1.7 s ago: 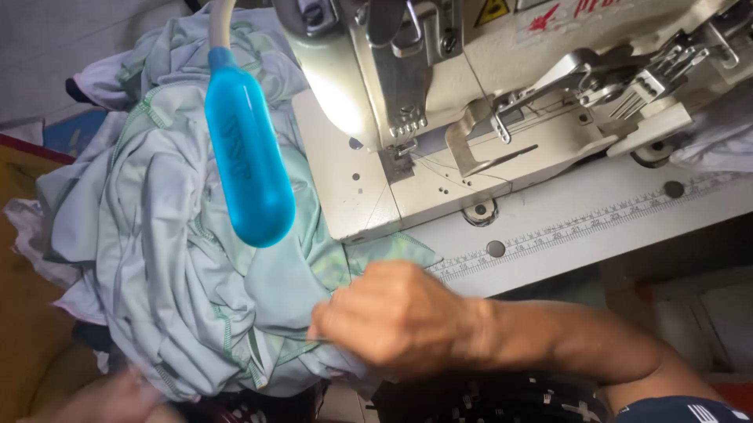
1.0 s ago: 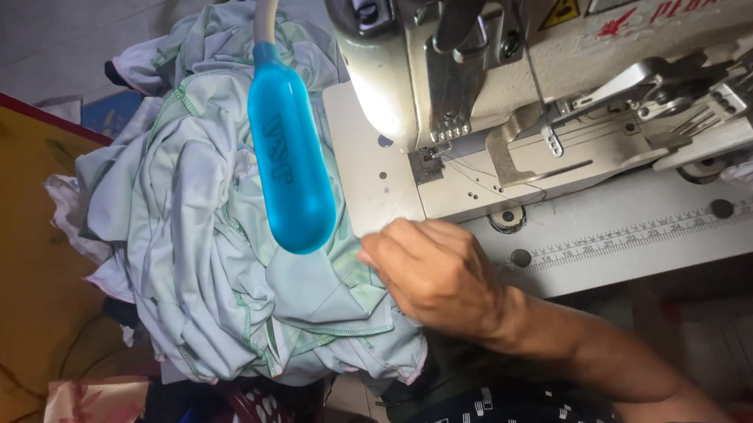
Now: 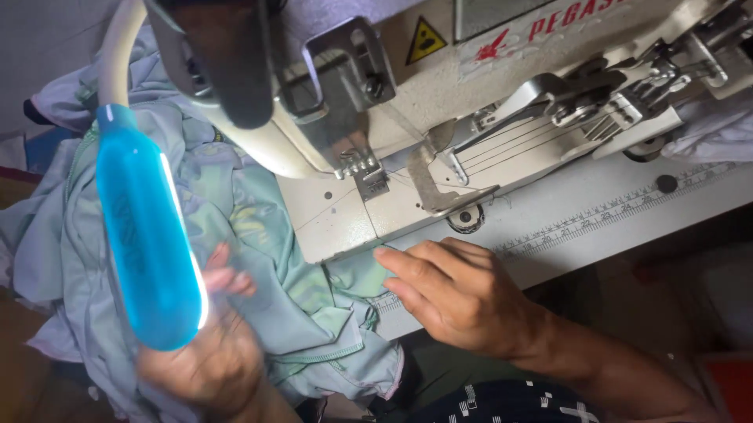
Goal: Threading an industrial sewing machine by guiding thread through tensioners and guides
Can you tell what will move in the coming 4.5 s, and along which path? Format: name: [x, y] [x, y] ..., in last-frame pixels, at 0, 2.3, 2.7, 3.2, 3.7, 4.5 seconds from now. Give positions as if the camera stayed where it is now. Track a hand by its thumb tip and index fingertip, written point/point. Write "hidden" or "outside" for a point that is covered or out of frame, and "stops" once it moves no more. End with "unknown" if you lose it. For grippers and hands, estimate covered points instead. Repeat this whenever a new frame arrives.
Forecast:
blue thread snips: hidden hidden [386, 268] [409, 281] [513, 265] [560, 221]
thin green sewing thread: [368, 217] [335, 261] [322, 318] [350, 329] [355, 283] [365, 197]
left hand: [211, 312]/[203, 279] [297, 342]/[301, 341] [308, 367]/[315, 367] [329, 394]/[333, 404] unknown

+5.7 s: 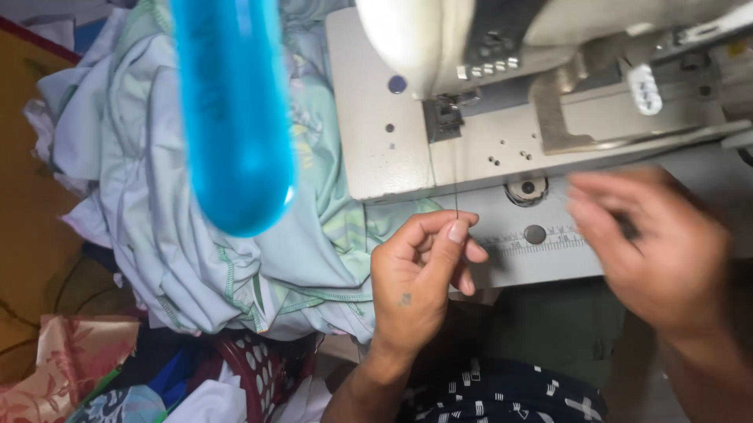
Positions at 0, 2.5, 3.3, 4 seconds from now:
blue thread snips: [625, 224] [667, 219] stops
thin green sewing thread: [456, 197] [466, 254] [460, 240] [451, 221]
left hand: [458, 226]/[472, 222] [463, 351]/[484, 312] unknown
right hand: [578, 199]/[579, 185] [548, 321]/[507, 307] [518, 313]/[499, 304] [533, 372]/[513, 342]

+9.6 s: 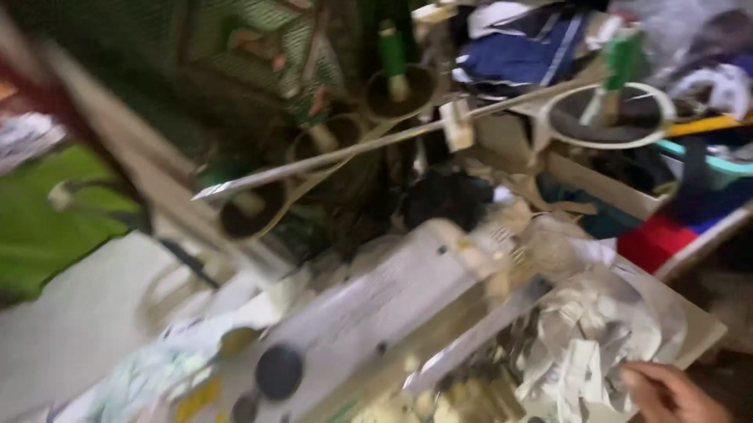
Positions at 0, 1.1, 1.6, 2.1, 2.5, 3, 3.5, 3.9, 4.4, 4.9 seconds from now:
right hand: [629, 378]/[628, 370] [597, 270]/[596, 274] [549, 256]/[557, 266] [528, 230]/[526, 237] [528, 216]/[522, 220] [544, 210]/[542, 215] [584, 198]/[579, 213] [652, 242]/[647, 243] outside [623, 240]/[592, 232]

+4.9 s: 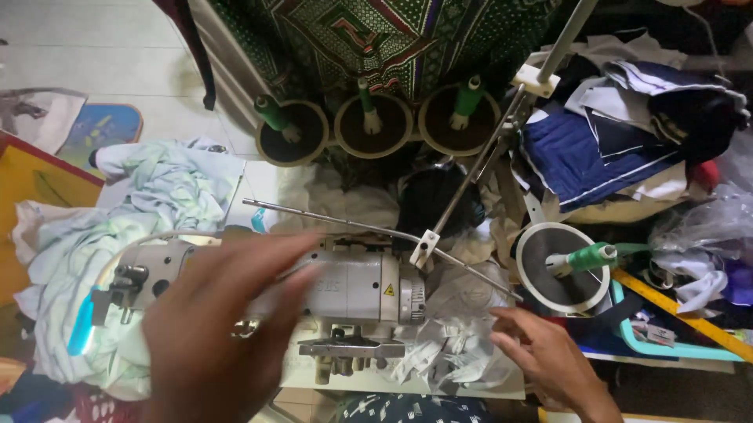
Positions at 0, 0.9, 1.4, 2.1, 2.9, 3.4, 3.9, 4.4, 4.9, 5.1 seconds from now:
thin green sewing thread: hidden hidden [396, 65] [410, 147] [425, 147] [260, 69] [335, 67] outside [283, 26] [246, 34]
left hand: [293, 286]/[302, 245] [360, 17]/[373, 46] [381, 66]/[382, 84] [421, 179]/[410, 203] [423, 207]/[415, 216] [58, 78]/[103, 90] [221, 42]/[201, 10] outside outside [230, 36]/[237, 43]
right hand: [492, 338]/[490, 315] [492, 331]/[490, 308] [482, 318]/[485, 300] [482, 317]/[483, 292] [439, 106]/[428, 71] [428, 68]/[418, 76] [423, 77]/[414, 85] [429, 77]/[421, 80] [360, 64]/[367, 77] [246, 13]/[261, 24]

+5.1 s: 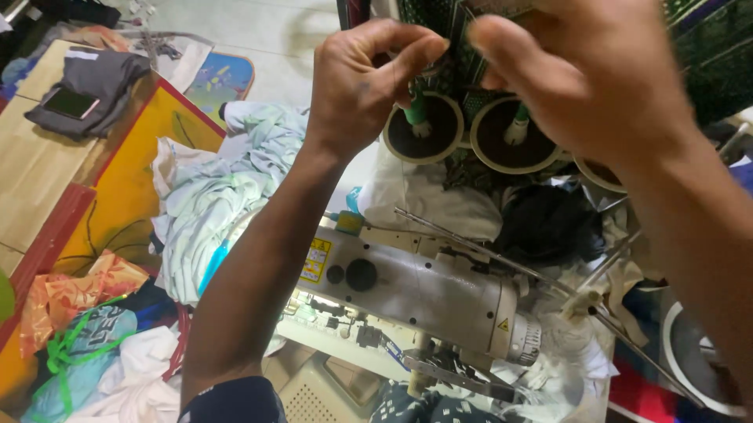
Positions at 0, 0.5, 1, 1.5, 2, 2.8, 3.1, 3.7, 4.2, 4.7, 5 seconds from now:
thin green sewing thread: [460, 41] [463, 23] [466, 4] outside outside [433, 19] [460, 44] [488, 8] outside [426, 20] outside
left hand: [442, 41]/[439, 46] [445, 104]/[445, 75] [450, 71]/[453, 75] [450, 4]/[452, 0] outside outside/[355, 11] [370, 29]/[367, 4] [483, 12]/[471, 20] outside outside/[394, 11] outside
right hand: [479, 21]/[483, 32] outside/[481, 59] unknown

